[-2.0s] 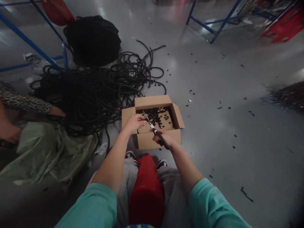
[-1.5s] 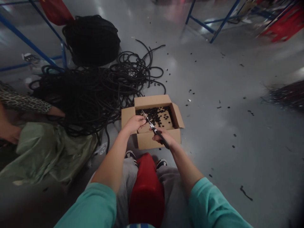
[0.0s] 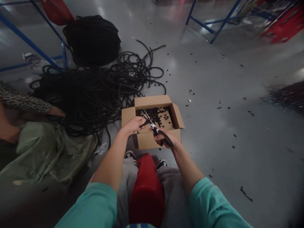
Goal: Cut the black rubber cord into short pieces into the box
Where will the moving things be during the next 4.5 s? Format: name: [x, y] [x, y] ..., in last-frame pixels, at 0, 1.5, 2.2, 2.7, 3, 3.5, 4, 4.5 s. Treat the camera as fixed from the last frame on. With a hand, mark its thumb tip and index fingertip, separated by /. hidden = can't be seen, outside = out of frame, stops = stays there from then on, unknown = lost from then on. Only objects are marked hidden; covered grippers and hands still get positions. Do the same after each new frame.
left hand: [148, 119]/[144, 124] [143, 117]/[140, 117] [149, 124]/[147, 123] [147, 122]/[147, 121] [147, 122]/[146, 121] [146, 123]/[146, 121] [147, 122]/[147, 121] [143, 119]/[143, 118]

